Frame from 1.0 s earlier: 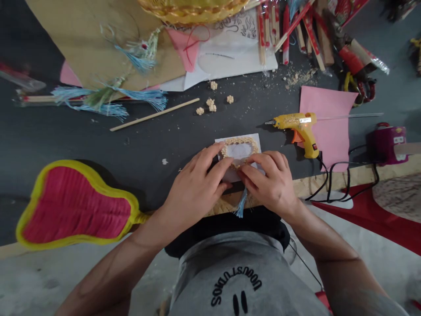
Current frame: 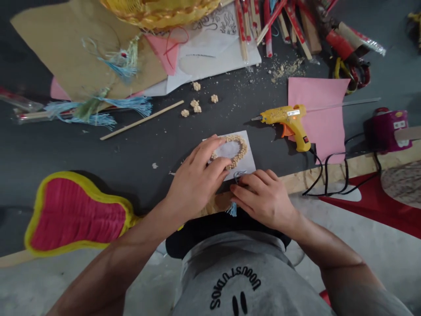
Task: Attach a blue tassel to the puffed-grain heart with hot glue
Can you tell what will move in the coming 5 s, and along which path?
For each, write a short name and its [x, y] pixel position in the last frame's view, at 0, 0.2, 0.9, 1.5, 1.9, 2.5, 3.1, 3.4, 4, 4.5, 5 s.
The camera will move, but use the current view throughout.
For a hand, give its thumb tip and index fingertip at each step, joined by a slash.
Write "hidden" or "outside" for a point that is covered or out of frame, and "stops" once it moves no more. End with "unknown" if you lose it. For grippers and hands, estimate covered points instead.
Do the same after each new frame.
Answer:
right hand: [233, 195]/[232, 188] [237, 192]/[237, 193] [246, 180]/[240, 178] [243, 180]/[242, 174] [243, 173]/[242, 176] [244, 171]/[240, 173] [239, 172]/[237, 170] [237, 173]/[237, 170] [240, 172]/[239, 171] [238, 172]/[240, 178] [236, 172]/[239, 179]

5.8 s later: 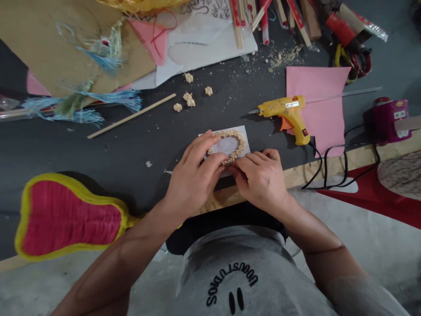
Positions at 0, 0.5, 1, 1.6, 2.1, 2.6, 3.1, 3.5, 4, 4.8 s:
bare wooden chopstick: [132, 116] [132, 116] [132, 116] [132, 116] [132, 116] [132, 116] [132, 116] [132, 116] [267, 121] [276, 203]
right hand: [233, 165]/[236, 171] [230, 168]/[237, 173] [235, 185]/[240, 175] [201, 106]/[193, 109] [221, 35]/[209, 44] [266, 11]/[256, 18] [229, 13]/[217, 14] [151, 103]/[154, 113] [250, 130]/[257, 132] [245, 177]/[244, 183]

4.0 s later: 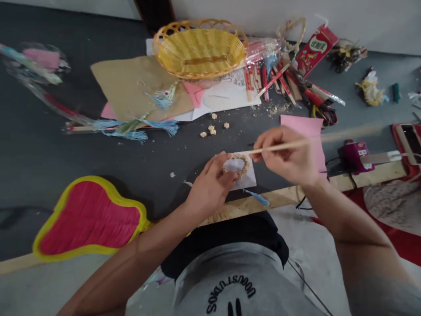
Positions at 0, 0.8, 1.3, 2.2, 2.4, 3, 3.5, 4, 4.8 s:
blue tassel: [261, 199] [261, 199] [261, 199] [261, 199] [261, 199] [251, 192] [250, 188] hidden hidden
bare wooden chopstick: [271, 148] [276, 210] [276, 204] [339, 128] [348, 120] [308, 128] stops
right hand: [260, 153]/[265, 155] [250, 191]/[251, 195] [251, 190]/[249, 191] [305, 149]/[306, 151] [322, 133]/[325, 146] [250, 198]/[257, 196] [256, 192]/[251, 188] [255, 190]/[250, 191] [249, 196]/[243, 194]

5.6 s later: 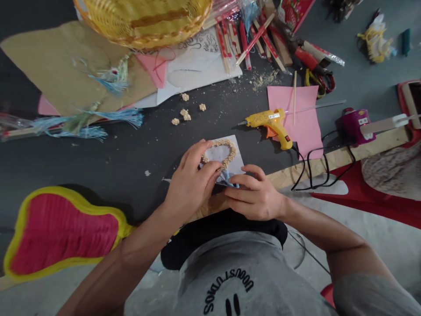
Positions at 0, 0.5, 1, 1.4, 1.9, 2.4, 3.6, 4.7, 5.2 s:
blue tassel: [226, 179] [222, 183] [222, 200] [232, 199] [229, 182] hidden [245, 186] stops
yellow hot glue gun: [270, 123] [270, 123] [270, 123] [270, 123] [270, 123] [270, 123] [269, 122] [282, 81] [256, 105]
right hand: [230, 202]/[231, 205] [228, 196]/[227, 188] [227, 200]/[233, 199] [235, 188]/[229, 183] [236, 189]/[231, 191] [228, 189]/[224, 178] [275, 137]/[277, 129] [287, 88]/[278, 107] [274, 97]/[265, 112]

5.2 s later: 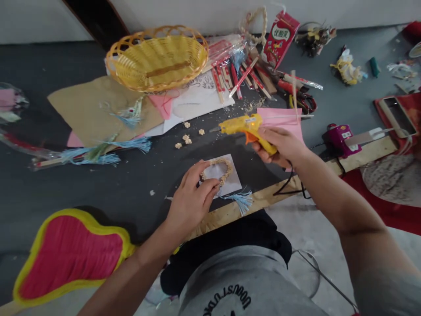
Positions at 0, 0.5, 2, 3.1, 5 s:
yellow hot glue gun: [247, 128] hidden [252, 194] [250, 194] hidden

